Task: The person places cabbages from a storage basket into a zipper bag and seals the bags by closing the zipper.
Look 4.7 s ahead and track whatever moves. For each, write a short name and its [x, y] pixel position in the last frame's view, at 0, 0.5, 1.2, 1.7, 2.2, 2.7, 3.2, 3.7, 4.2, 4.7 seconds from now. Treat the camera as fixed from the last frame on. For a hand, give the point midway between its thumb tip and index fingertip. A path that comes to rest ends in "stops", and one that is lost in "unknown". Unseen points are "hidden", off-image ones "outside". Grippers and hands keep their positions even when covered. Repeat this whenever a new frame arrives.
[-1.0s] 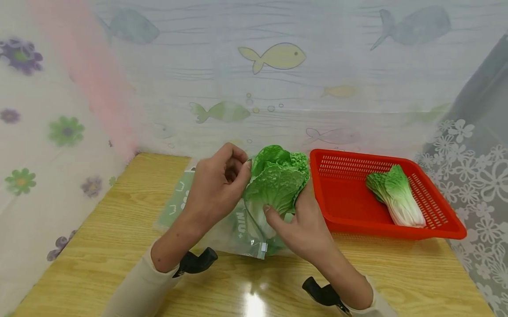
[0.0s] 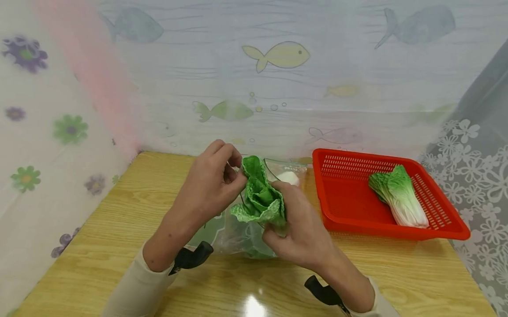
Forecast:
napa cabbage: [259, 199] [258, 204] [277, 190] [283, 184] [272, 186] [257, 193] [252, 201] [268, 208] [265, 205] [267, 200]
clear zipper bag with green dinosaur print: [226, 227] [227, 230] [226, 237] [210, 213] [211, 215] [212, 238] [213, 244] [218, 251] [231, 236] [241, 230]
left hand: [237, 171] [248, 169] [246, 162] [248, 157] [244, 158] [230, 168] [229, 171] [253, 179] [257, 180] [254, 170]
right hand: [266, 206] [267, 204] [275, 184] [279, 183] [262, 194] [257, 202] [253, 207] [263, 218] [266, 205] [272, 200]

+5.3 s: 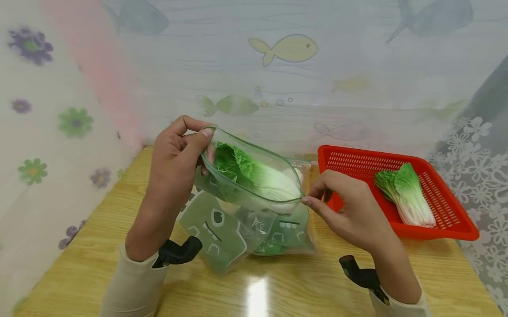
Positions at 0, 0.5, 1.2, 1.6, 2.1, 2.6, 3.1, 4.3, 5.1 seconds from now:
napa cabbage: [252, 175] [249, 181] [243, 190] [241, 194] [245, 192] [246, 200] hidden hidden [240, 214]
napa cabbage: [406, 195] [406, 195] [392, 190] [390, 155] [270, 163] [285, 180] [269, 181] hidden [260, 175]
clear zipper bag with green dinosaur print: [237, 204] [232, 204] [219, 197] [217, 196] [218, 202] [212, 206] [218, 211] [206, 212] [195, 202]
left hand: [209, 132] [215, 133] [227, 147] [227, 148] [230, 150] [240, 156] [255, 168] [233, 146] [236, 150]
right hand: [305, 204] [377, 175] [404, 205] [396, 164] [323, 167] [286, 216] [279, 196] unknown

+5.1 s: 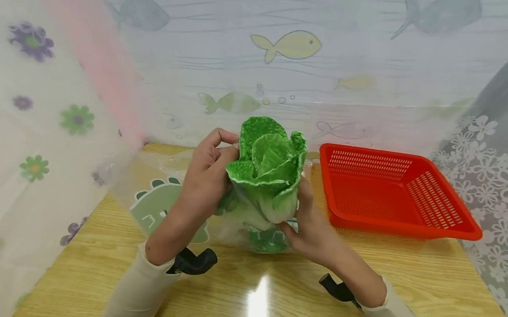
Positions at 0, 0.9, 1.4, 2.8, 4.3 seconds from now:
napa cabbage: [242, 214] [252, 224] [254, 223] [252, 224] [256, 226]
napa cabbage: [269, 173] [264, 177] [260, 174] [268, 181] [297, 186]
clear zipper bag with green dinosaur print: [194, 201] [228, 235] [230, 236] [218, 225] [239, 212]
left hand: [238, 147] [228, 140] [230, 148] [243, 144] [259, 165]
right hand: [280, 199] [289, 196] [291, 194] [284, 201] [301, 186]

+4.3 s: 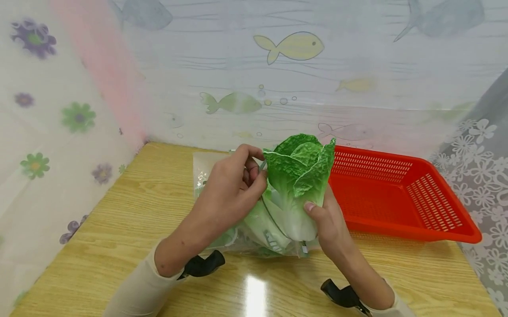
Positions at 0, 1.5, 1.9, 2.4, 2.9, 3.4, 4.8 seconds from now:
napa cabbage: [298, 187] [290, 192] [287, 196] [296, 209] [297, 195] [274, 194] [276, 198]
clear zipper bag with green dinosaur print: [242, 211] [240, 194] [249, 198] [245, 195] [265, 190] [260, 200] [254, 201]
left hand: [261, 166] [280, 169] [269, 170] [285, 186] [285, 179] [268, 182] [260, 178]
right hand: [302, 187] [278, 193] [274, 202] [272, 228] [280, 197] [286, 201] [290, 175]

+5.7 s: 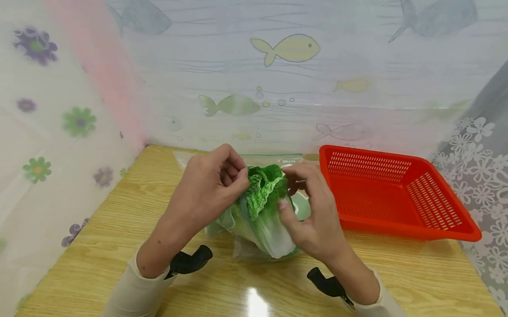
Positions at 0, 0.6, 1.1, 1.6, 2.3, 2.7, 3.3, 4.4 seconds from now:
napa cabbage: [234, 222] [239, 225] [244, 228] [233, 214] [240, 230] [244, 235] [251, 224] [256, 218]
napa cabbage: [270, 209] [261, 204] [254, 201] [235, 180] [240, 197] [242, 206] [222, 196] [217, 188]
clear zipper bag with green dinosaur print: [234, 211] [219, 216] [232, 212] [225, 196] [236, 208] [236, 213] [231, 203] [231, 196]
left hand: [241, 174] [270, 197] [227, 154] [193, 133] [210, 149] [224, 157] [183, 136] [164, 122]
right hand: [278, 183] [254, 212] [266, 220] [276, 188] [283, 194] [275, 205] [290, 188] [300, 168]

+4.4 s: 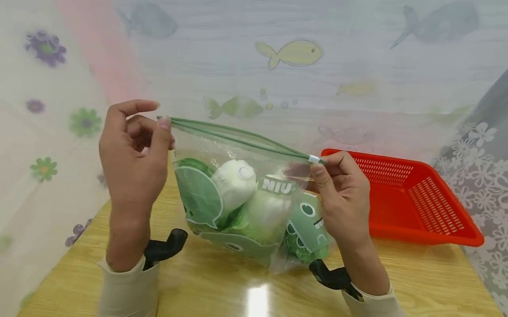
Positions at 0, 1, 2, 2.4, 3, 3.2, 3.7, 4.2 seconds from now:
napa cabbage: [262, 218] [259, 232] [291, 240] [288, 238] [232, 206] [222, 204] [198, 201] [200, 202]
napa cabbage: [222, 188] [223, 204] [248, 220] [246, 220] [198, 199] [190, 198] [169, 192] [173, 192]
clear zipper bag with green dinosaur print: [237, 195] [243, 218] [266, 223] [265, 223] [214, 212] [204, 209] [181, 208] [184, 210]
left hand: [169, 119] [235, 159] [212, 168] [238, 205] [190, 190] [181, 191] [160, 186] [155, 179]
right hand: [307, 168] [299, 172] [340, 169] [333, 167] [244, 193] [232, 191] [208, 195] [213, 200]

